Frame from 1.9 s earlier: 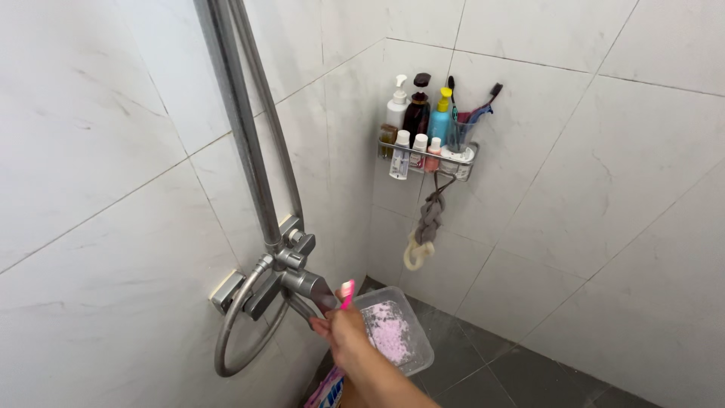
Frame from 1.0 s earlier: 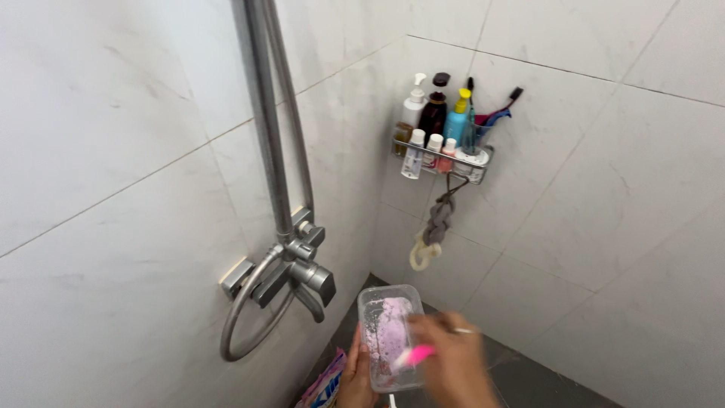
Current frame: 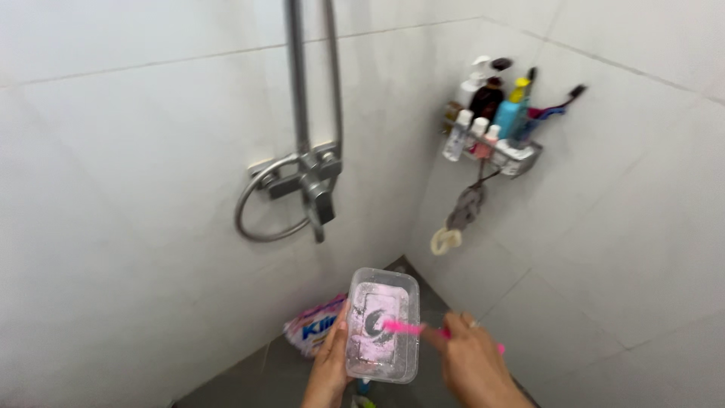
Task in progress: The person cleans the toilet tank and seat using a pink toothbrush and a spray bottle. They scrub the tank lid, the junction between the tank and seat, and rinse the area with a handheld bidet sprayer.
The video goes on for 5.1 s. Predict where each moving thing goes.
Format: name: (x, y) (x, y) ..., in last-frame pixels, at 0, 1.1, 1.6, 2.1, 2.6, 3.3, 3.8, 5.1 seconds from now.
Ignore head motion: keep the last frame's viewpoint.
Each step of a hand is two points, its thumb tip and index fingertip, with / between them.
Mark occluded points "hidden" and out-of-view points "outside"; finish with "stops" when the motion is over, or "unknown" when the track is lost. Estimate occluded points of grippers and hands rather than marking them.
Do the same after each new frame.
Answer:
pink toothbrush: (428, 332) outside outside outside outside outside outside outside
clear plastic container of pink detergent: (383, 325) outside outside outside outside outside outside outside
left hand: (342, 319)/(351, 300) outside outside outside outside outside outside outside
right hand: (443, 349)/(415, 325) outside outside outside outside outside outside outside

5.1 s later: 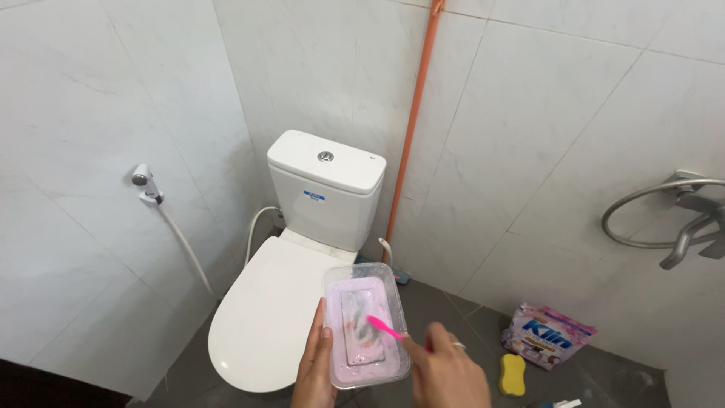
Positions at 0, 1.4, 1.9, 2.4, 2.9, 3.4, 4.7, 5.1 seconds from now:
pink toothbrush: (398, 335) (354, 299) (338, 279) (350, 231) (348, 229) (346, 235) (337, 210) (337, 167)
clear plastic container of pink detergent: (366, 324) (309, 295) (324, 256) (336, 232) (332, 228) (339, 240) (320, 220) (311, 204)
left hand: (324, 327)/(326, 303) (269, 303)/(271, 279) (280, 260)/(298, 254) (294, 231)/(300, 222) (293, 227)/(299, 219) (299, 238)/(304, 232) (287, 218)/(289, 217) (280, 201)/(281, 204)
right hand: (417, 375)/(399, 345) (371, 316)/(359, 302) (366, 276)/(343, 274) (382, 234)/(356, 231) (375, 234)/(351, 231) (374, 234)/(351, 230) (356, 212)/(342, 207) (351, 172)/(344, 168)

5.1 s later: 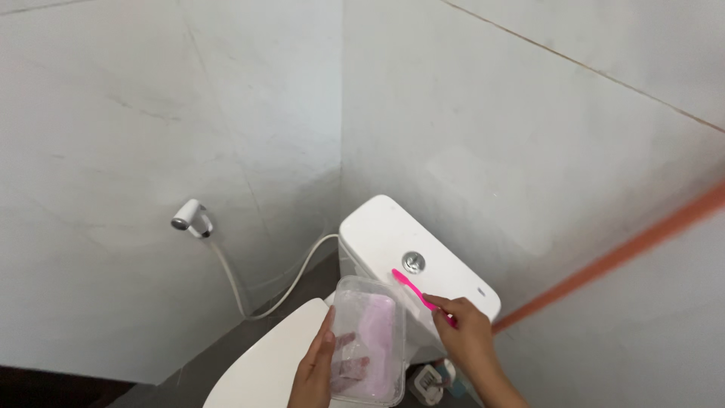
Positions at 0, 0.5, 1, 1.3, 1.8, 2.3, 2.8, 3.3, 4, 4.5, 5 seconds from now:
pink toothbrush: (423, 297) (426, 264) (431, 258) (429, 254) (409, 253) (416, 225) (415, 246) (385, 246) (390, 244) (407, 278) (422, 302)
clear plastic container of pink detergent: (367, 342) (361, 316) (359, 318) (360, 310) (358, 308) (356, 311) (353, 300) (347, 302) (350, 309) (351, 312) (356, 323)
left hand: (326, 332)/(331, 316) (324, 308)/(321, 306) (321, 313)/(318, 313) (322, 306)/(319, 306) (320, 306)/(317, 303) (317, 309)/(314, 311) (313, 301)/(313, 294) (306, 302)/(307, 298) (310, 309)/(311, 298) (310, 312)/(313, 302) (315, 319)/(318, 311)
right hand: (439, 317)/(431, 302) (445, 286)/(433, 269) (447, 283)/(435, 269) (446, 277)/(435, 262) (433, 258)/(422, 247) (426, 241)/(419, 233) (426, 264)/(416, 254) (410, 248)/(405, 242) (405, 257)/(395, 247) (433, 280)/(427, 275) (446, 317)/(435, 299)

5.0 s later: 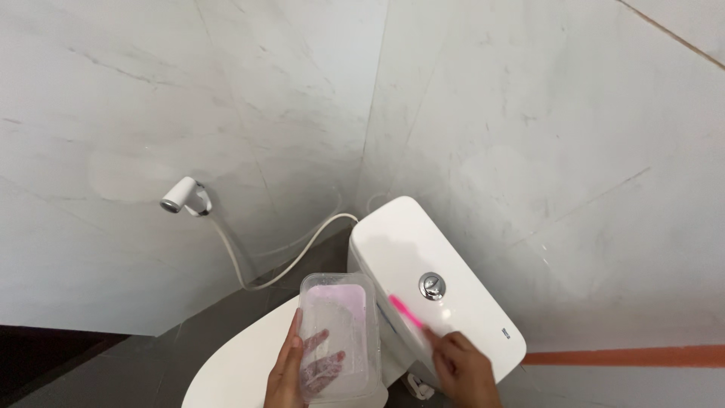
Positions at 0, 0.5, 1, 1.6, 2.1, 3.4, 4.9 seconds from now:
pink toothbrush: (418, 323) (435, 321) (433, 308) (422, 302) (449, 297) (431, 341) (468, 345)
clear plastic container of pink detergent: (341, 338) (345, 346) (349, 355) (354, 356) (357, 356) (367, 361) (371, 375)
left hand: (294, 330)/(301, 313) (299, 334)/(306, 317) (306, 341)/(311, 326) (312, 341)/(315, 326) (317, 338)/(317, 328) (325, 349)/(326, 329) (335, 347)/(334, 330)
right hand: (442, 346)/(433, 323) (446, 355)/(437, 329) (447, 337)/(441, 313) (428, 328)/(428, 300) (458, 317)/(453, 298) (452, 374)/(451, 346) (472, 376)/(471, 351)

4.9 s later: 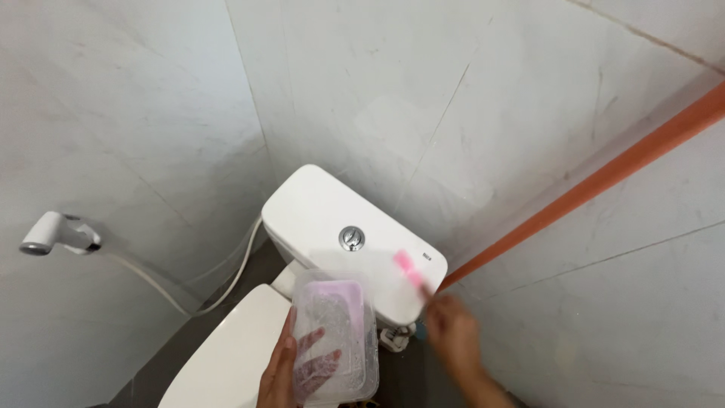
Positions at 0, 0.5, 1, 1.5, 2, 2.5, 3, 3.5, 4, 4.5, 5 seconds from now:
pink toothbrush: (419, 282) (447, 280) (385, 296) (485, 276) (467, 269) (458, 263) (444, 304) (450, 307) (450, 301) (454, 296) (442, 292)
clear plastic container of pink detergent: (334, 339) (337, 336) (334, 330) (320, 320) (324, 323) (321, 322) (325, 326) (329, 330) (332, 335) (343, 335) (366, 337)
left hand: (287, 325)/(292, 313) (290, 321)/(295, 309) (285, 321)/(291, 306) (272, 317)/(279, 304) (273, 315)/(281, 306) (271, 316)/(278, 306) (276, 320)/(282, 307) (279, 318)/(286, 307) (283, 320)/(289, 310) (297, 315)/(301, 309) (322, 318)/(328, 301)
right hand: (429, 308)/(423, 287) (451, 305)/(448, 285) (411, 314)/(406, 305) (457, 293)/(458, 296) (443, 290)/(444, 296) (437, 283)/(443, 292) (457, 335)/(450, 315) (463, 336)/(460, 325) (465, 323)/(462, 305) (462, 318)/(462, 304) (450, 311)/(448, 300)

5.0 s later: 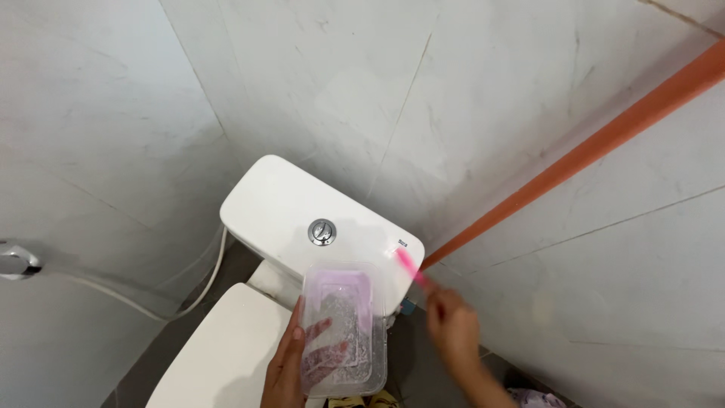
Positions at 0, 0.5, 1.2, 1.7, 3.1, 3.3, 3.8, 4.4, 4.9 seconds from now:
pink toothbrush: (419, 278) (397, 263) (383, 252) (358, 200) (319, 172) (342, 176) (256, 211) (330, 261) (384, 292)
clear plastic container of pink detergent: (343, 331) (337, 332) (319, 315) (292, 303) (271, 295) (269, 296) (255, 322) (261, 374) (288, 396)
left hand: (295, 318)/(303, 298) (288, 316)/(293, 302) (268, 311)/(276, 291) (236, 304)/(246, 292) (215, 311)/(228, 298) (214, 309)/(226, 301) (204, 347)/(216, 325) (212, 404)/(225, 364) outside/(249, 375)
right hand: (428, 296)/(426, 286) (416, 282)/(414, 275) (400, 263)/(396, 252) (369, 216)/(367, 207) (326, 179)/(321, 174) (343, 180)/(340, 173) (280, 216)/(267, 209) (329, 248)/(336, 253) (394, 276)/(395, 278)

